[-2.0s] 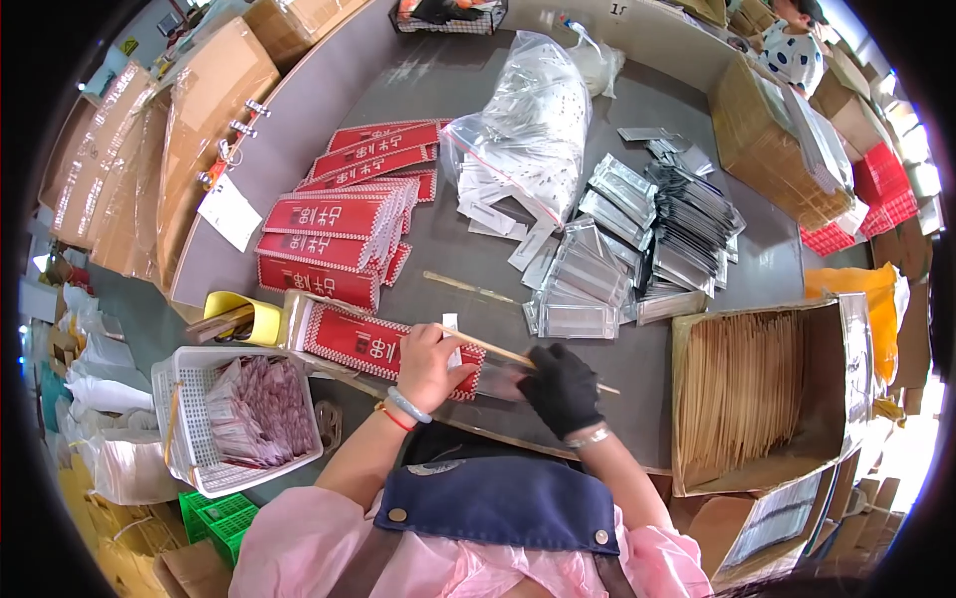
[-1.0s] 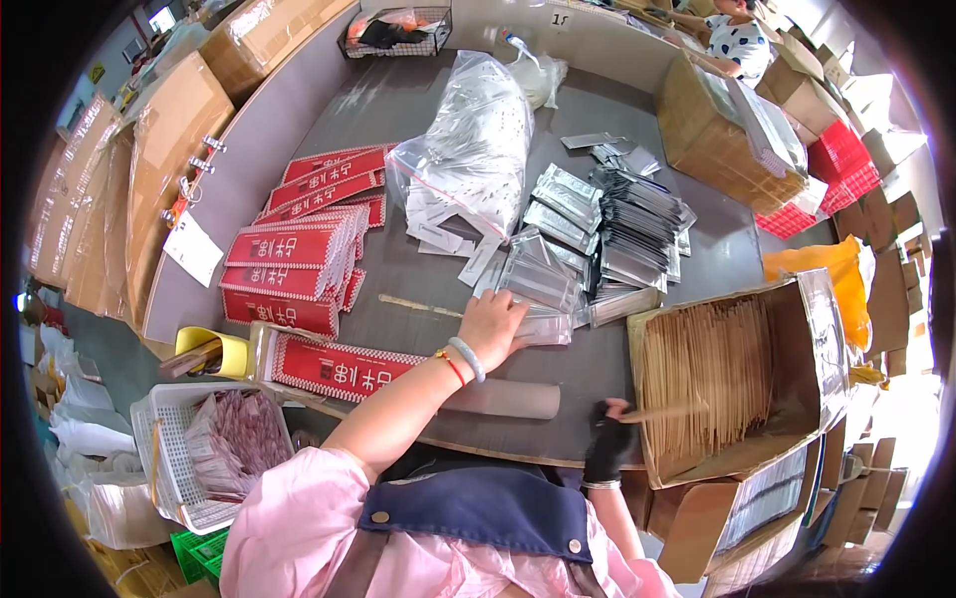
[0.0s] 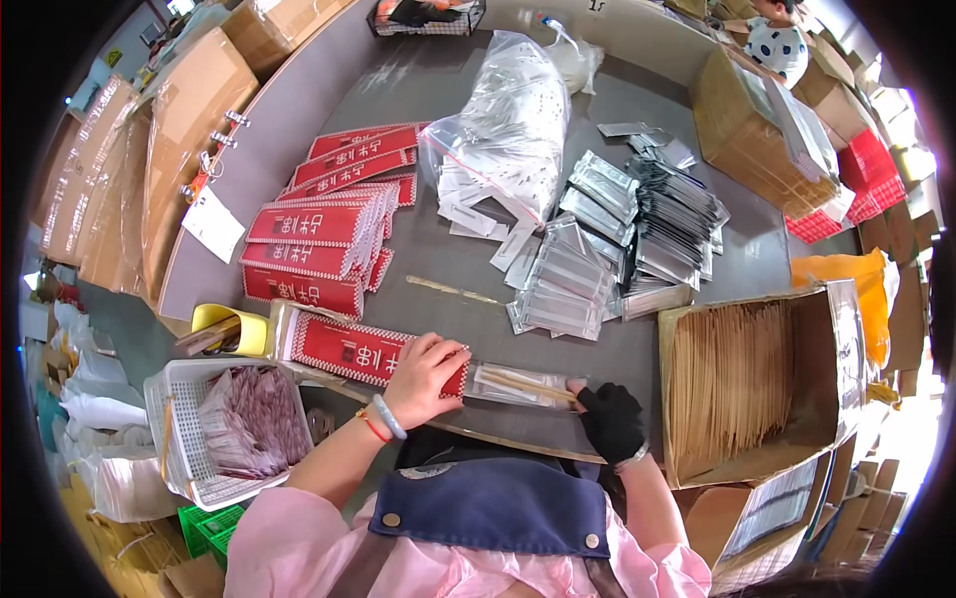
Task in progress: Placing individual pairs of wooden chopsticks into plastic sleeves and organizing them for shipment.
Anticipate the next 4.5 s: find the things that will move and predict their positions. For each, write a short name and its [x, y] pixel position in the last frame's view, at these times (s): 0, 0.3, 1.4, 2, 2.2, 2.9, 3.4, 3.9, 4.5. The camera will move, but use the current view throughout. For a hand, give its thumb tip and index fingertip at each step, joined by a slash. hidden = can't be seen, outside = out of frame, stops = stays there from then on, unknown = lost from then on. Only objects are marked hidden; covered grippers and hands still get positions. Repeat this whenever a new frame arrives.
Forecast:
translucent plastic guide strip: [526, 389] [526, 389] [569, 367] [574, 362] [570, 361] [539, 398] [503, 385] [517, 387] [517, 387]
pile of red printed sleeves: [323, 227] [323, 227] [339, 198] [391, 103] stops
red printed sleeve: [379, 359] [399, 364] hidden hidden hidden hidden hidden hidden hidden
red printed sleeve: hidden hidden [414, 364] [414, 364] [404, 360] [375, 353] stops
left hand: [463, 404]/[472, 357] [481, 403]/[495, 354] [373, 276]/[347, 197] [465, 311]/[457, 276] [493, 381]/[474, 324] [468, 388]/[435, 327] [506, 292]/[493, 254] [483, 283]/[484, 257] [478, 205]/[465, 178]
right hand: [582, 408]/[572, 389] [581, 389]/[579, 374] [570, 397]/[597, 370] [582, 404]/[596, 374] [579, 396]/[602, 361] [531, 418]/[543, 378] [539, 384]/[556, 342] [707, 420]/[719, 414] [706, 409]/[720, 405]

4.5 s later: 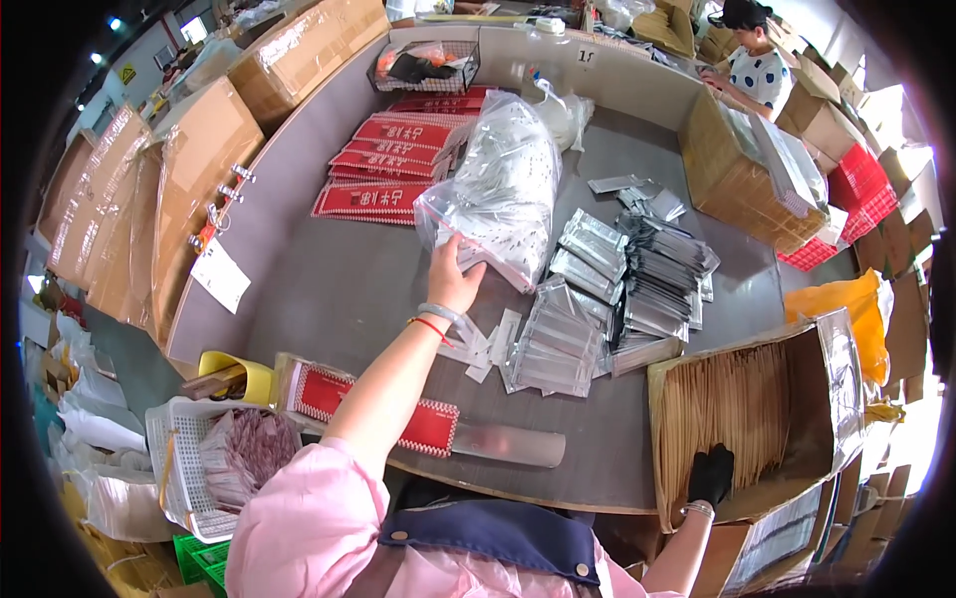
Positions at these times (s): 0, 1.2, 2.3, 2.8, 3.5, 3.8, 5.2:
red printed sleeve: [376, 411] [376, 411] [376, 411] [376, 411] [377, 408] [393, 415] [326, 298]
pair of wooden chopsticks: hidden hidden [673, 429] [646, 400] [525, 442] [521, 436] hidden
clear packet with white sachet: hidden hidden hidden [566, 332] [506, 440] [512, 441] hidden
left hand: [475, 265]/[463, 238] [466, 295]/[474, 278] [541, 346]/[547, 333] [550, 341]/[556, 330] [452, 452]/[456, 407] [476, 461]/[487, 414] [462, 431]/[431, 373]
right hand: [703, 453]/[717, 448] [711, 451]/[721, 446] [636, 438]/[637, 432] [621, 431]/[620, 425] [580, 458]/[575, 442] [563, 452]/[559, 442] [484, 460]/[495, 420]

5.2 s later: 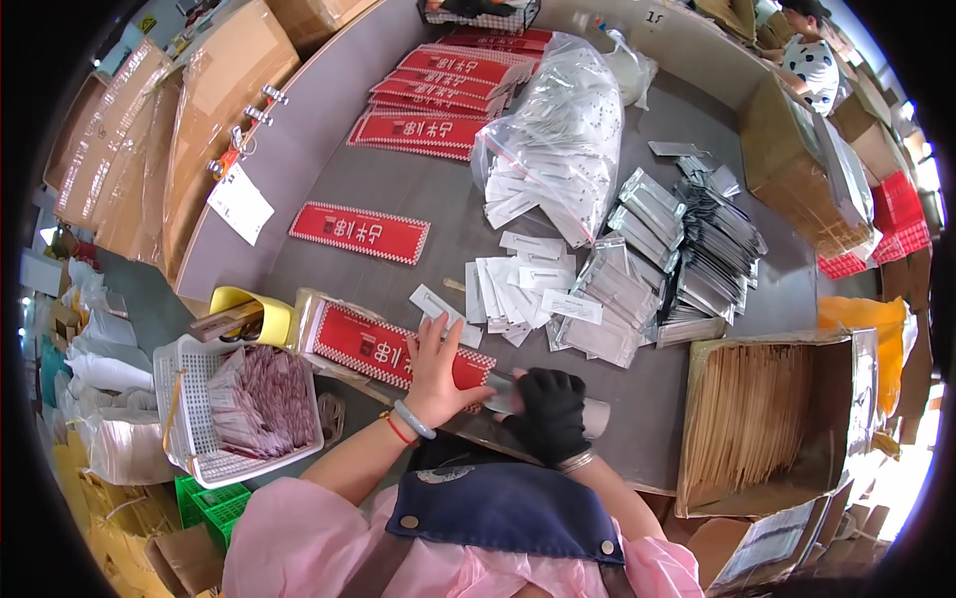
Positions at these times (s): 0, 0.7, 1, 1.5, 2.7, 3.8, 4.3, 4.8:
translucent plastic guide strip: [547, 407] [548, 408] [548, 408] [548, 408] [583, 412] [547, 405] stops
red printed sleeve: [400, 353] [392, 360] [392, 360] [394, 357] [359, 235] stops
pair of wooden chopsticks: hidden hidden [771, 408] [560, 409] hidden hidden hidden hidden
pair of wooden chopsticks: hidden hidden hidden hidden hidden hidden [695, 386] [537, 400]
clear packet with white sachet: hidden [581, 326] [595, 337] [543, 404] hidden hidden hidden hidden
clear packet with white sachet: hidden hidden hidden hidden hidden [486, 346] [580, 339] [530, 402]
left hand: [489, 387]/[463, 322] [579, 350]/[578, 338] [577, 350]/[587, 330] [491, 411]/[502, 365] [491, 391]/[465, 326] [482, 347]/[479, 339] [563, 359]/[569, 340] [490, 418]/[505, 372]
right hand: [510, 421]/[527, 379] [714, 447]/[720, 446] [733, 452]/[733, 452] [612, 431]/[608, 416] [565, 430]/[591, 394] [703, 452]/[710, 449] [704, 444]/[709, 437] [591, 425]/[584, 411]

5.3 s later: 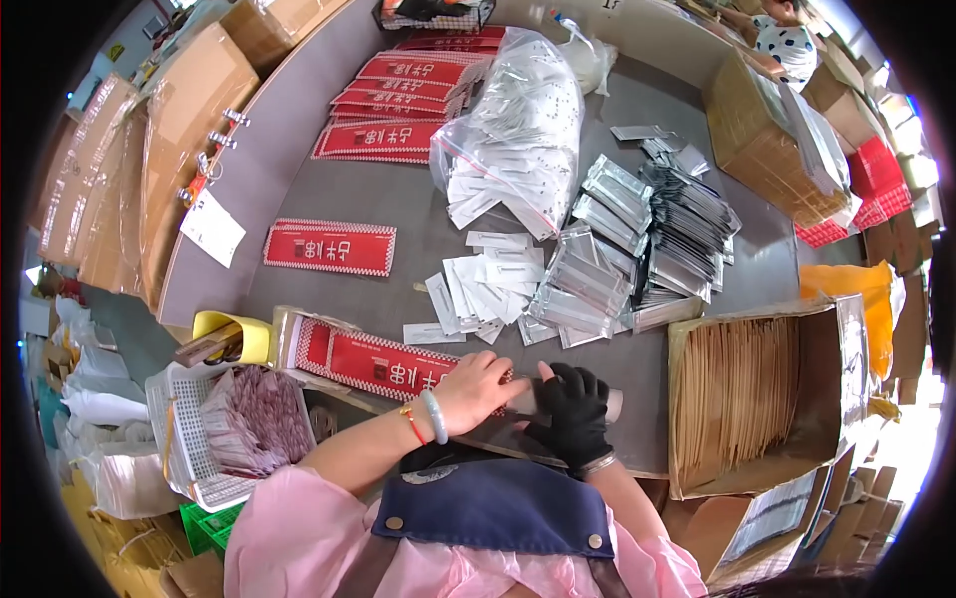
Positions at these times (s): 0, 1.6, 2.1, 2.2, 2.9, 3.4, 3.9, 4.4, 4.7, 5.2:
translucent plastic guide strip: [565, 401] [566, 402] [566, 402] [566, 402] [566, 402] [566, 402] [566, 402] [599, 387] [581, 399] [543, 408]
red printed sleeve: [411, 374] [371, 192] stops
red printed sleeve: hidden [399, 364] [399, 364] [399, 364] [399, 364] [389, 363] [417, 372] [347, 259] [341, 216] [341, 216]
red printed sleeve: hidden hidden hidden hidden hidden hidden hidden [410, 372] [396, 366] [386, 365]
pair of wooden chopsticks: hidden hidden hidden hidden hidden [541, 401] [522, 389] hidden hidden hidden
bunch of small white packets: [487, 284] [513, 261] [500, 272] stops
clear packet with white sachet: hidden hidden [512, 253] [538, 260] [581, 308] [521, 394] [525, 393] hidden hidden hidden
left hand: [498, 406]/[520, 380] [507, 324]/[512, 285] [501, 268]/[503, 259] [525, 273]/[526, 263] [559, 324]/[565, 304] [461, 410]/[474, 362] [500, 411]/[519, 368] [432, 315]/[439, 298] [489, 390]/[465, 330] [477, 393]/[450, 327]
right hand: [521, 422]/[539, 370] [755, 393]/[776, 392] [688, 415]/[721, 396] [693, 422]/[725, 404] [702, 438]/[705, 443] [587, 425]/[588, 409] [547, 405]/[555, 389] [574, 411]/[601, 375] [565, 418]/[588, 382] [508, 426]/[522, 386]

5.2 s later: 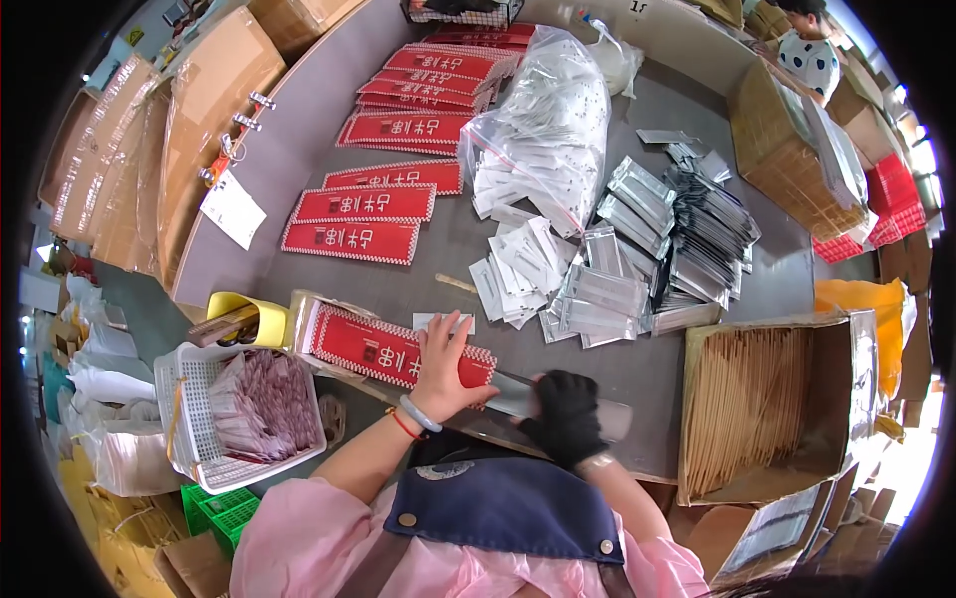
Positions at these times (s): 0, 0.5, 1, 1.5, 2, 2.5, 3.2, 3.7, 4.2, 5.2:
translucent plastic guide strip: [559, 407] [555, 404] [555, 404] [555, 404] [555, 404] [555, 404] [609, 391] [579, 403] [544, 397] [553, 394]
red printed sleeve: [403, 356] [403, 357] [403, 357] [403, 357] [410, 356] [432, 368] [365, 221] [366, 198] stops
red printed sleeve: hidden hidden hidden hidden hidden hidden [434, 369] [399, 351] [401, 350] [394, 357]
pair of wooden chopsticks: hidden hidden hidden [681, 419] [572, 374] [559, 394] hidden hidden hidden hidden
clear packet with white sachet: hidden [456, 331] [505, 332] [600, 295] [540, 402] [546, 397] hidden hidden hidden hidden
left hand: [492, 389]/[469, 322] [444, 334]/[441, 321] [498, 330]/[497, 321] [580, 308]/[595, 282] [511, 411]/[521, 381] [508, 416]/[528, 370] [475, 329]/[476, 290] [489, 382]/[461, 324] [488, 381]/[460, 320] [585, 297]/[593, 285]
right hand: [521, 423]/[538, 384] [725, 422]/[737, 418] [731, 432]/[736, 431] [672, 419]/[666, 413] [615, 416]/[613, 395] [588, 405]/[594, 400] [591, 412]/[621, 378] [564, 421]/[585, 386] [502, 412]/[516, 371] [723, 440]/[726, 443]

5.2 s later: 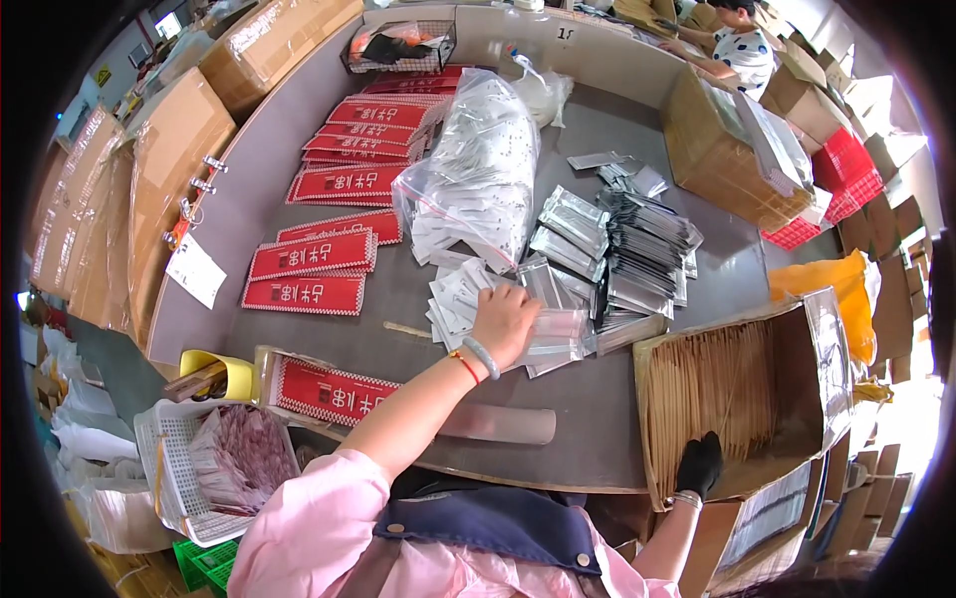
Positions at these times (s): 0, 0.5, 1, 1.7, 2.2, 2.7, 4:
translucent plastic guide strip: [496, 423] [496, 423] [496, 423] [543, 418] [520, 427] [502, 425] [502, 425]
red printed sleeve: [356, 399] [358, 395] [383, 403] [304, 273] stops
pair of wooden chopsticks: hidden [532, 409] [510, 413] hidden hidden hidden hidden
clear packet with white sachet: [550, 323] [491, 422] [503, 415] hidden hidden hidden hidden
bunch of clear silvery packets: hidden [630, 331] [630, 331] [630, 331] [630, 331] [621, 337] [541, 369]
left hand: [531, 325]/[537, 312] [475, 434]/[477, 402] [466, 437]/[475, 393] [416, 387]/[407, 344] [451, 418]/[418, 360] [454, 383]/[450, 346] [506, 395]/[501, 381]
right hand: [694, 442]/[698, 444] [588, 435]/[581, 415] [546, 421]/[546, 411] [541, 441]/[558, 405] [489, 450]/[501, 409] [629, 340]/[625, 316] [685, 444]/[699, 438]

